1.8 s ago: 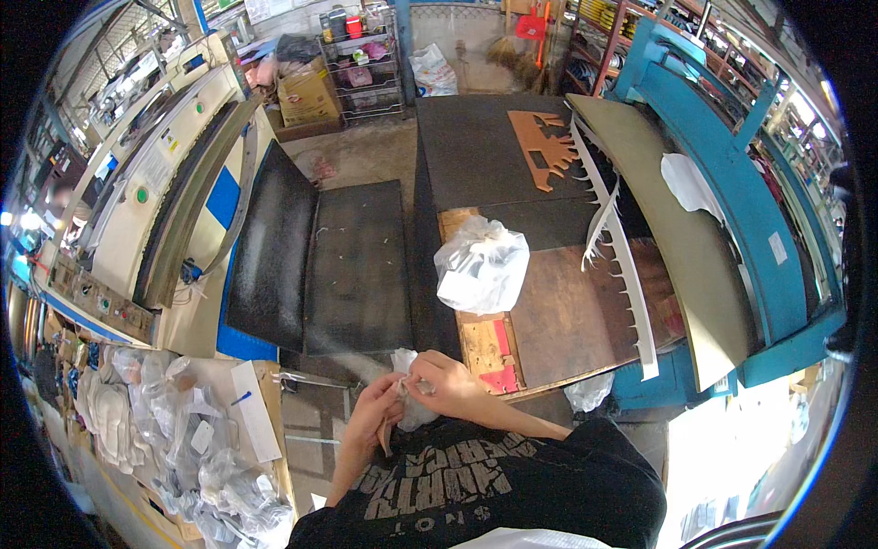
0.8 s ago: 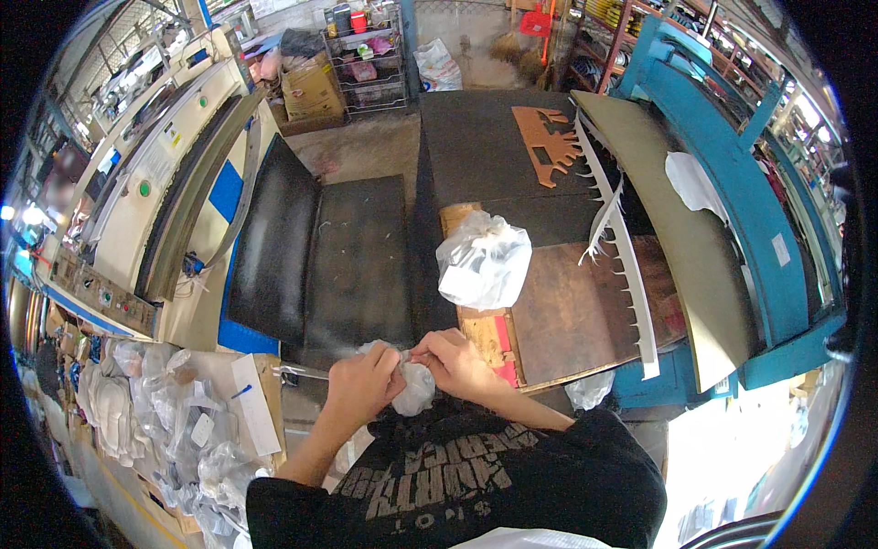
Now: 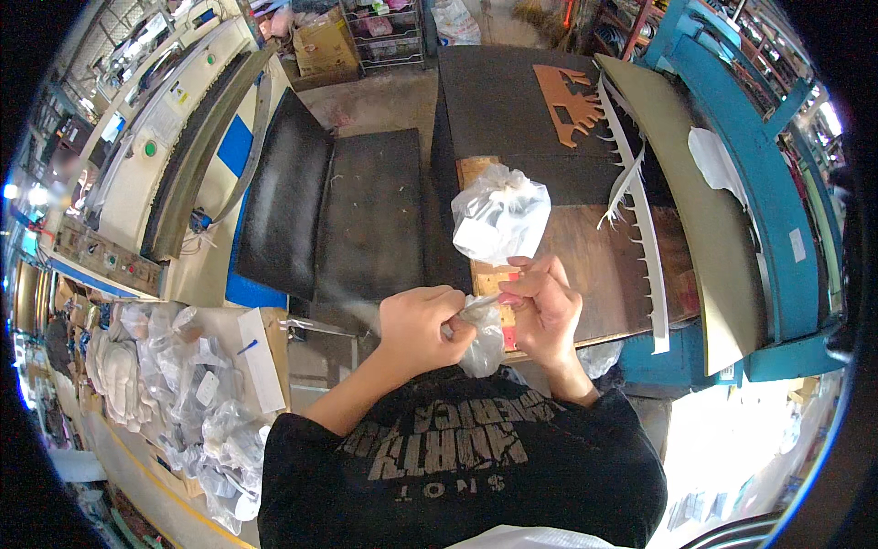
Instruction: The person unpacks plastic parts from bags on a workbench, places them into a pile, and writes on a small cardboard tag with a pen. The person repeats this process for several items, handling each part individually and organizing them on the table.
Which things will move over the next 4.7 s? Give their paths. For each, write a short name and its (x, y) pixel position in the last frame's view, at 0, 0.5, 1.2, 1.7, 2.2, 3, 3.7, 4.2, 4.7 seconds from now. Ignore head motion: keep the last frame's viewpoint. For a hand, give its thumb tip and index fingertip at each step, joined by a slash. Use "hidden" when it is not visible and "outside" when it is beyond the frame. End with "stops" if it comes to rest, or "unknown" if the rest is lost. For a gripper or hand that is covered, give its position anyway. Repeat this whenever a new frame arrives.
small translucent plastic bag: (480, 338) (505, 308) (439, 333) hidden hidden hidden hidden hidden hidden
brown cardboard tag: hidden (445, 376) (323, 389) (228, 413) (216, 418) (223, 411) stops
left hand: (463, 321)/(447, 320) (459, 317)/(460, 329) (296, 382)/(304, 378) (233, 429)/(238, 429) (222, 435)/(228, 433) (223, 428)/(229, 423) stops
right hand: (507, 292)/(504, 288) (548, 260)/(548, 254) (326, 397)/(327, 388) (231, 390)/(236, 394) (217, 394)/(222, 398) (223, 389)/(229, 394) stops

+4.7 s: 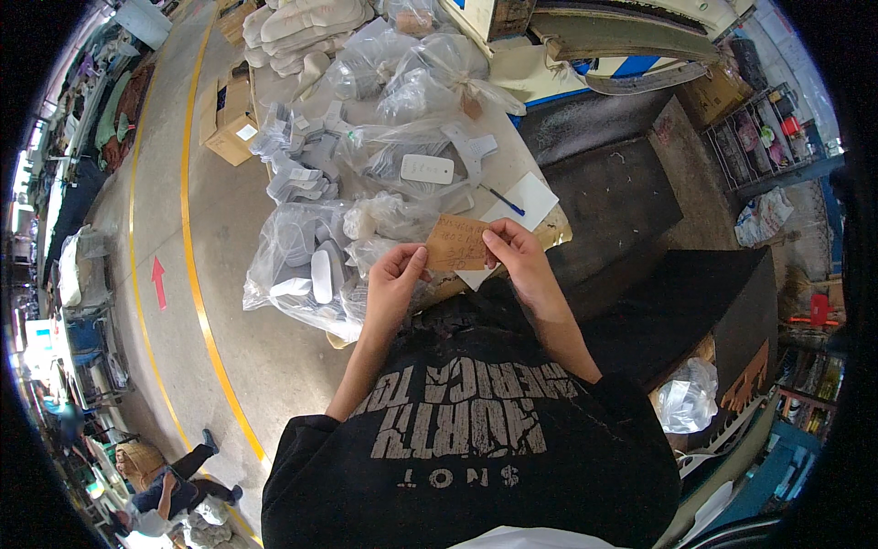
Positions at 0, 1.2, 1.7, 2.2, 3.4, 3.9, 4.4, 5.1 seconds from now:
brown cardboard tag: (457, 243) (456, 240) (442, 234) (439, 230) (473, 209) stops
blue ballpoint pen: (502, 199) (502, 199) (502, 199) (502, 199) (502, 195) (506, 196) (527, 201) (546, 272)
blue pen cap: (517, 210) (517, 210) hidden hidden hidden hidden (549, 212) (548, 244)
left hand: (422, 250)/(430, 249) (309, 283)/(287, 270) (348, 286)/(316, 263) unknown
right hand: (486, 233)/(482, 238) (485, 230)/(480, 237) (469, 222)/(463, 227) (466, 216)/(460, 223) (507, 197)/(510, 191) (522, 215)/(526, 212) (552, 215)/(546, 210) (547, 226)/(533, 242)

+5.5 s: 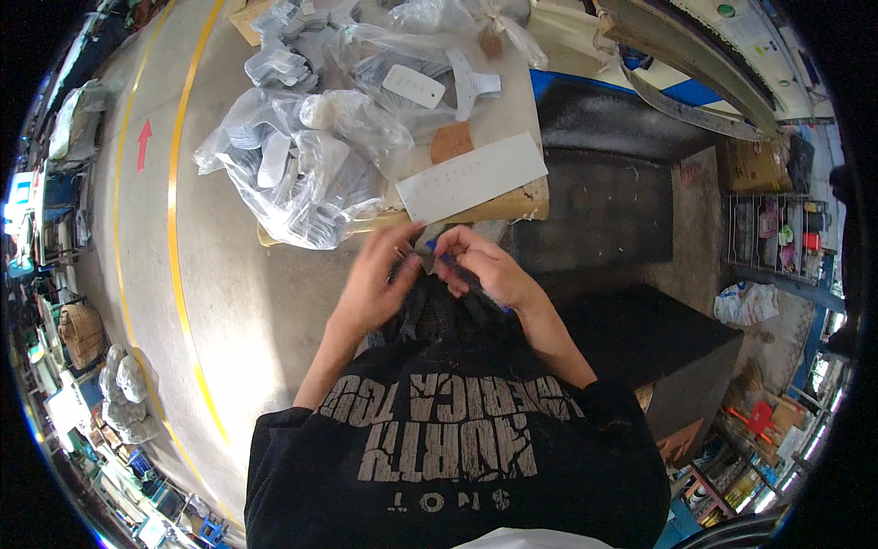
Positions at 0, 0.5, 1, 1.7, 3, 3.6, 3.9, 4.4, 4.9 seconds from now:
blue ballpoint pen: (464, 272) (484, 277) (601, 255) (487, 202) (476, 210) (488, 204) (495, 207) (445, 198) (376, 198)
blue pen cap: (434, 247) (442, 285) (380, 284) (411, 203) (414, 203) (414, 203) (404, 197) (374, 191) (334, 206)
left hand: (404, 256)/(407, 225) (436, 271)/(428, 283) (384, 265)/(390, 292) (417, 210)/(406, 201) (419, 210)/(408, 202) (420, 210)/(409, 201) (407, 203)/(404, 200) (378, 200)/(380, 186) (332, 215)/(334, 205)
right hand: (459, 256)/(443, 247) (454, 263)/(466, 286) (591, 227)/(574, 254) (474, 173)/(473, 192) (462, 182)/(465, 194) (475, 179)/(472, 192) (470, 180)/(473, 199) (420, 157)/(409, 192) (348, 168)/(335, 191)

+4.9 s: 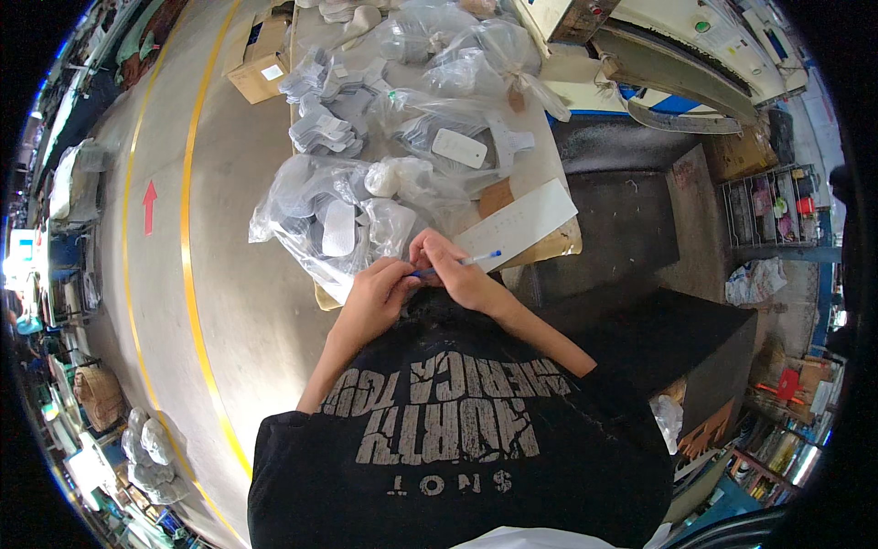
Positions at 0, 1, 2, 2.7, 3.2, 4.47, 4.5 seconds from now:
blue ballpoint pen: (461, 264) (520, 219) (527, 207) (500, 267) (662, 211) (527, 72) (530, 71)
blue pen cap: (417, 273) hidden (528, 232) (464, 285) (375, 252) (399, 240) (399, 239)
left hand: (414, 281)/(414, 271) (338, 240)/(340, 224) (345, 234)/(326, 211) (460, 280)/(451, 287) (372, 244)/(378, 261) (392, 238)/(387, 246) (392, 238)/(388, 245)
right hand: (431, 239)/(414, 259) (513, 212)/(515, 206) (523, 214)/(536, 211) (481, 253)/(483, 280) (665, 182)/(635, 188) (519, 67)/(517, 56) (520, 66)/(519, 55)

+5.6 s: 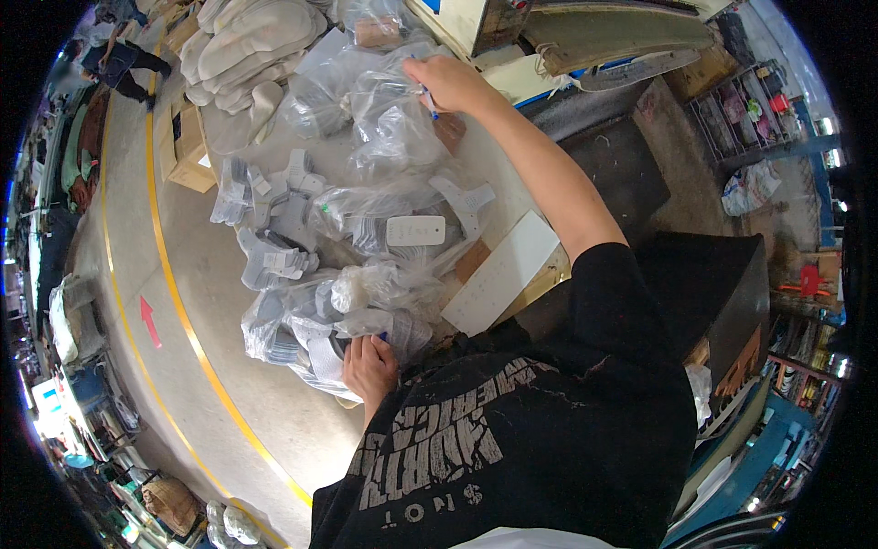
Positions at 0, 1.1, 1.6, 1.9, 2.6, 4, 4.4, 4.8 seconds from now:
blue ballpoint pen: (428, 99) (341, 110) (355, 86) (417, 44) (597, 167) hidden hidden (503, 142)
clear bag of stacked white parts: (318, 99) (313, 108) (317, 84) (326, 68) (404, 253) (376, 160) (332, 125) (334, 129)
right hand: (423, 92)/(418, 76) (343, 115)/(334, 93) (344, 86)/(342, 69) (368, 42)/(382, 27) (524, 169)/(578, 135) (479, 85)/(408, 67) (380, 30)/(372, 26) (461, 123)/(452, 124)

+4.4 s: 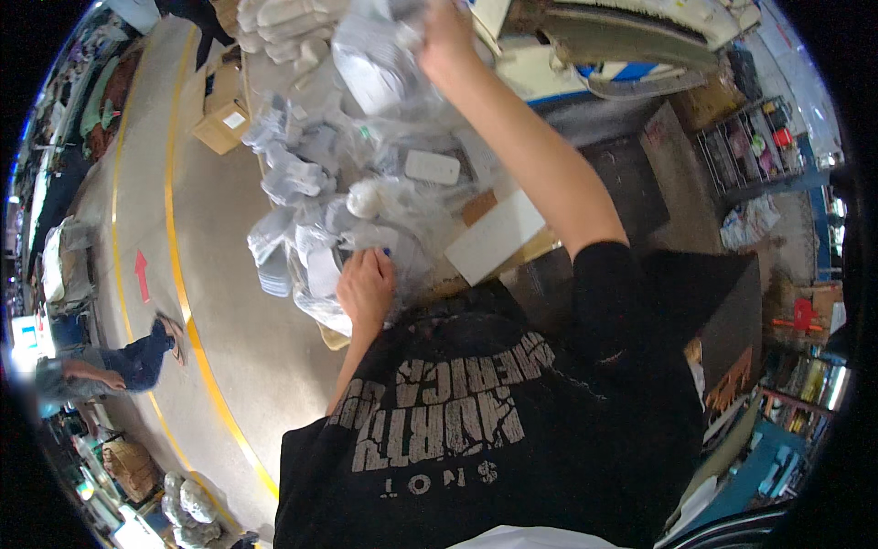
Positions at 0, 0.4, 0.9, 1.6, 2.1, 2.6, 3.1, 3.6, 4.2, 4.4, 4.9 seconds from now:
blue ballpoint pen: hidden (515, 100) (546, 228) (540, 235) (539, 235) (544, 236) (534, 241) (531, 241) (546, 253) (508, 281) (489, 290)
blue pen cap: (386, 253) (383, 255) (378, 255) (377, 254) (377, 254) (377, 255) (377, 255) (377, 255) (380, 257) (417, 260) (422, 270)
left hand: (382, 251)/(376, 259) (378, 254)/(372, 262) (373, 253)/(368, 262) (371, 253)/(367, 262) (371, 253)/(367, 263) (371, 254)/(366, 263) (371, 253)/(367, 262) (370, 253)/(366, 261) (372, 258)/(375, 261) (405, 258)/(409, 261) (415, 267)/(411, 267)
right hand: outside (482, 78)/(474, 82) (530, 202)/(524, 216) (522, 212)/(522, 224) (522, 213)/(524, 225) (526, 213)/(526, 228) (515, 217)/(517, 230) (512, 219)/(516, 231) (537, 228)/(521, 241) (513, 267)/(474, 264) (482, 274)/(451, 274)

